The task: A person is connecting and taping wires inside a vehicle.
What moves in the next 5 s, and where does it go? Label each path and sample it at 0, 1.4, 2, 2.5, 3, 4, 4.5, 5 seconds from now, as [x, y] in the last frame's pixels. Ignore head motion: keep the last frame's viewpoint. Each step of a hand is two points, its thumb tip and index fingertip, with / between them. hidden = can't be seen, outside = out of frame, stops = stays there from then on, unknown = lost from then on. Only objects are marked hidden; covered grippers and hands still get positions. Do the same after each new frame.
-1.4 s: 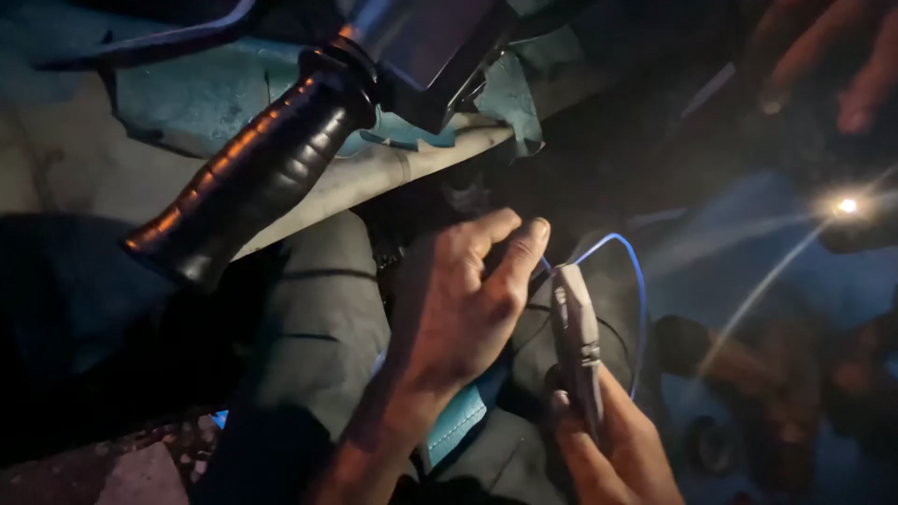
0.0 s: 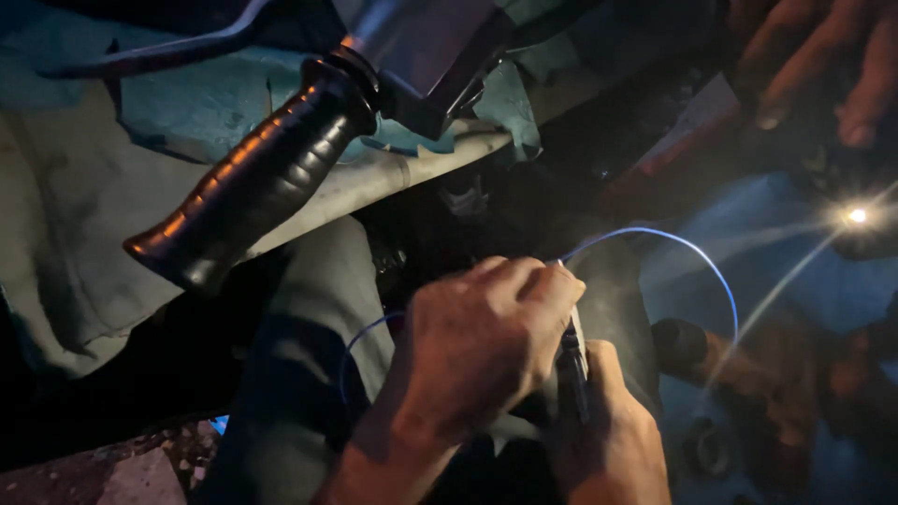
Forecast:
metal pliers: [575, 351] [582, 333] [573, 343] [572, 337] [573, 348] [581, 345] [613, 338] [595, 359]
long blue wire: [564, 261] [552, 284] [538, 268] [546, 277] [545, 273] [546, 269] [571, 269] [540, 277]
left hand: [572, 298]/[554, 296] [522, 307]/[539, 307] [523, 259]/[529, 254] [539, 292]/[530, 293] [525, 278]/[539, 286] [530, 257]/[543, 284] [571, 293]/[573, 290] [523, 259]/[527, 272]
right hand: [563, 401]/[562, 358] [563, 410]/[553, 399] [554, 407]/[537, 401] [557, 407]/[550, 394] [578, 408]/[545, 408] [574, 428]/[546, 418] [565, 427]/[547, 386] [583, 438]/[556, 426]

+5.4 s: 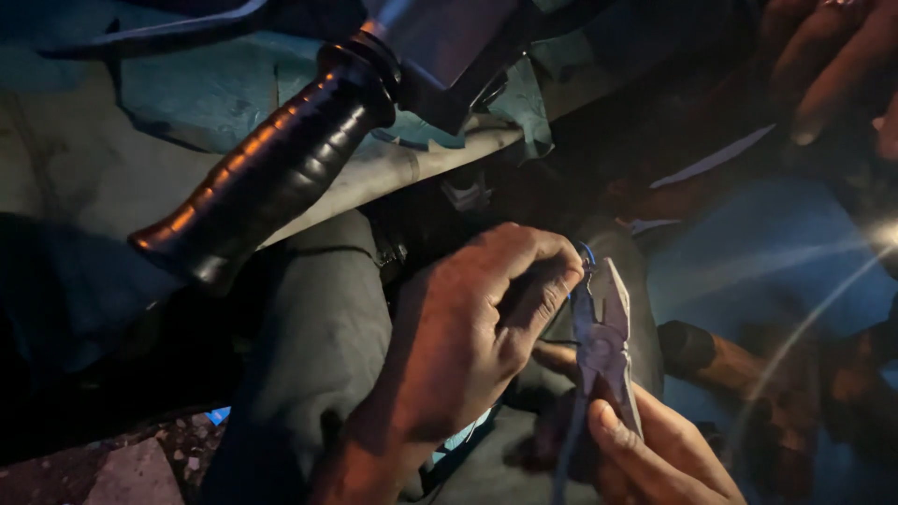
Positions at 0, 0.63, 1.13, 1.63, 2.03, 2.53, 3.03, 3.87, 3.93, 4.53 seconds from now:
metal pliers: [603, 345] [598, 334] [575, 329] [619, 346] [715, 367] [819, 390] [731, 361] [560, 305] stops
long blue wire: [585, 257] [587, 266] [559, 245] [532, 215] [538, 227] [567, 252] [553, 248] [567, 259] [534, 263] [577, 267]
short blue wire piece: hidden hidden hidden [595, 222] [644, 243] [715, 273] stops
left hand: [577, 280]/[577, 261] [578, 315]/[581, 273] [569, 297]/[555, 289] [541, 226]/[517, 255] [526, 253]/[550, 247] [546, 260]/[546, 263] [575, 267]/[547, 262] [534, 280]/[521, 273] [536, 275]/[527, 264] [536, 287]/[531, 261]
right hand: [600, 410]/[563, 368] [595, 390]/[569, 350] [556, 371]/[536, 374] [590, 397]/[571, 406] [868, 420]/[820, 414] [799, 442]/[766, 396] unknown

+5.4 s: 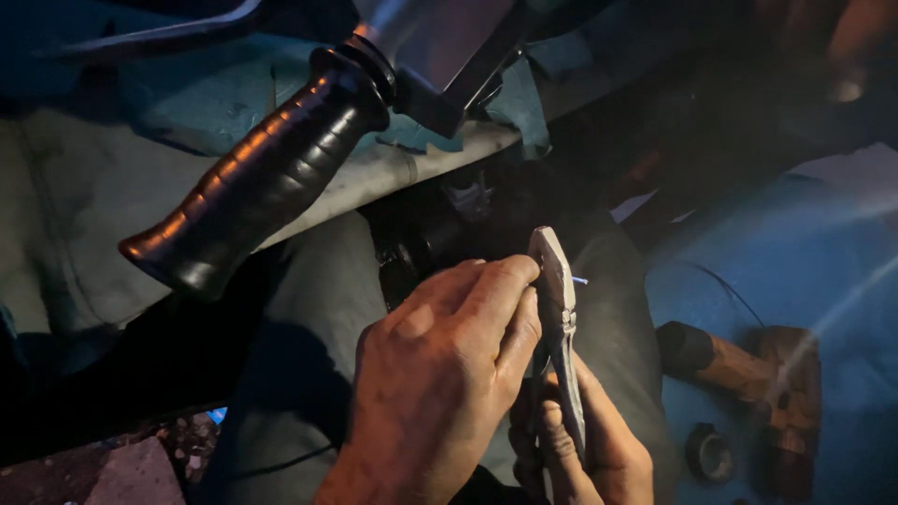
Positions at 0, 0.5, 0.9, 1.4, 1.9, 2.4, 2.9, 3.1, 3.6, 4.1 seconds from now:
metal pliers: [560, 320] [550, 325] [551, 328] [541, 326] [544, 316] [528, 309] [536, 313] [548, 311] stops
long blue wire: [577, 279] [533, 283] [562, 273] [547, 280] [552, 284] [537, 263] [495, 286] [509, 281] hidden hidden
left hand: [535, 301]/[524, 269] [539, 300]/[511, 311] [540, 308]/[511, 316] [524, 309]/[506, 305] [525, 312]/[513, 305] [514, 287]/[497, 290] [525, 292]/[509, 292] [536, 285]/[522, 285] [538, 290]/[527, 285] [537, 289]/[519, 292]
right hand: [545, 409]/[559, 353] [534, 414]/[542, 351] [536, 414]/[554, 351] [545, 419]/[546, 366] [556, 411]/[550, 360] [533, 398]/[522, 343] [538, 403]/[536, 348] [559, 400]/[541, 345] [561, 407]/[553, 348] [552, 407]/[548, 360]

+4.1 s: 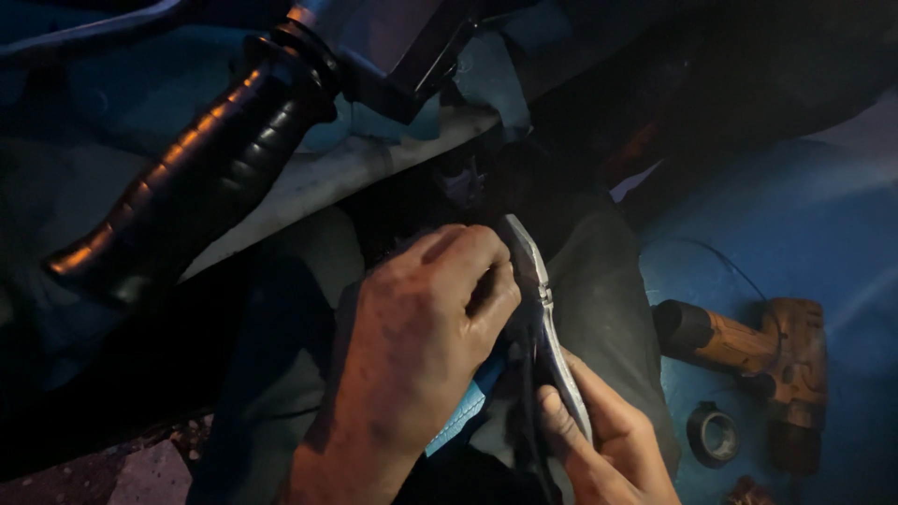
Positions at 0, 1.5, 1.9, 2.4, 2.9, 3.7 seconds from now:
metal pliers: [537, 295] [538, 301] [541, 296] [611, 394] [587, 379] hidden
long blue wire: hidden hidden hidden [563, 373] [553, 370] [416, 323]
left hand: [516, 274]/[498, 278] [513, 288]/[500, 280] [515, 289]/[498, 283] [596, 415]/[552, 368] [514, 327]/[468, 433] [352, 270]/[340, 351]
right hand: [546, 394]/[542, 346] [556, 410]/[548, 344] [546, 401]/[546, 346] [581, 433]/[588, 365] [531, 402]/[530, 369] unknown

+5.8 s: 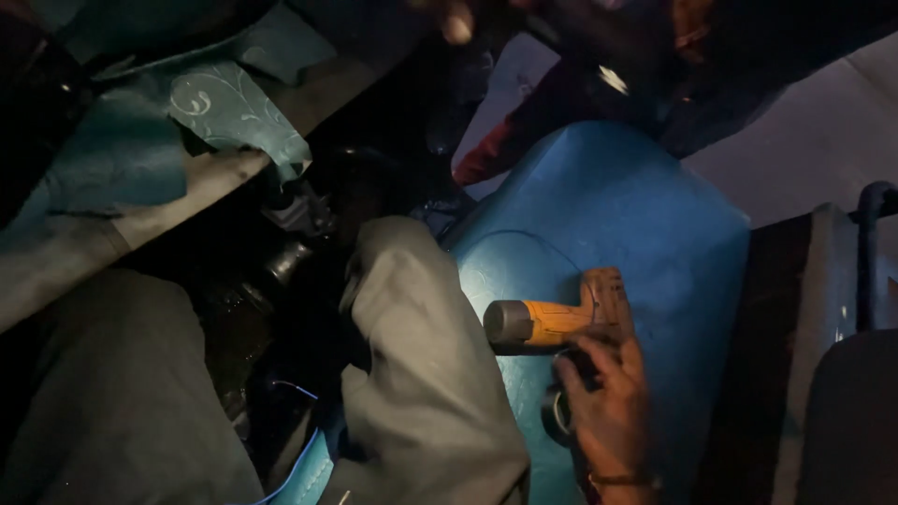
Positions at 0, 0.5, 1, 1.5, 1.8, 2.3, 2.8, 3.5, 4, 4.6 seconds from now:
metal pliers: [596, 368] [596, 368] [587, 397] [589, 351] [592, 301] [330, 299] [332, 309] [329, 314] [334, 319] [328, 327]
short blue wire piece: [540, 240] [588, 337] [358, 286] [306, 294] [287, 272] [261, 276] [298, 288] [290, 299] [306, 284] [290, 427]
left hand: outside/[341, 486] [597, 397]/[585, 331] [300, 324]/[310, 323] [244, 330]/[278, 340] [211, 296]/[245, 311] [189, 292]/[204, 294] [240, 316]/[231, 329] [227, 327]/[224, 306] [249, 324]/[247, 314] [247, 332]/[231, 342]
right hand: [560, 364]/[574, 338] [632, 350]/[620, 334] [585, 432]/[604, 408] [634, 392]/[613, 387] [631, 339]/[559, 326] [344, 388]/[342, 321] [337, 395]/[335, 317] [328, 400]/[313, 328] [330, 398]/[330, 335] [322, 405]/[326, 334]

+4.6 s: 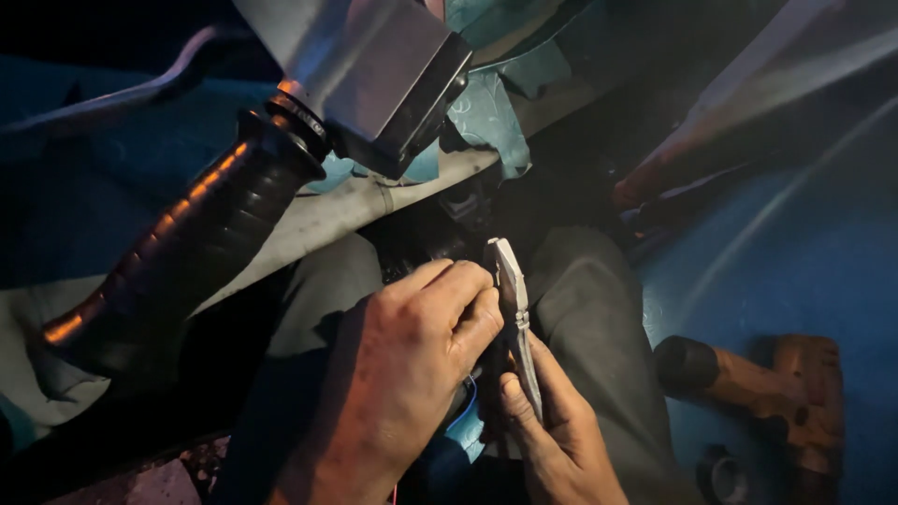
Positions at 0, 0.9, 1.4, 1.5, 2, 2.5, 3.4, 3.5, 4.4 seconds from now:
metal pliers: [515, 318] [517, 321] [523, 325] [524, 328] [518, 324] [522, 323] [523, 325] [528, 323] [552, 337]
short blue wire piece: [470, 393] [491, 326] [502, 287] [477, 300] [452, 302] [481, 292] [458, 302] [449, 304] [462, 319]
left hand: [501, 300]/[484, 305] [492, 312]/[480, 318] [506, 300]/[488, 310] [507, 296]/[485, 305] [499, 289]/[490, 305] [499, 303]/[493, 308] [503, 294]/[487, 301] [497, 294]/[493, 312] [511, 305]/[505, 340]
right hand: [504, 382]/[507, 324] [516, 389]/[499, 340] [514, 389]/[509, 340] [512, 387]/[509, 335] [500, 378]/[508, 329] [517, 389]/[495, 341] [514, 388]/[501, 341] [514, 387]/[505, 337] [522, 391]/[524, 360]

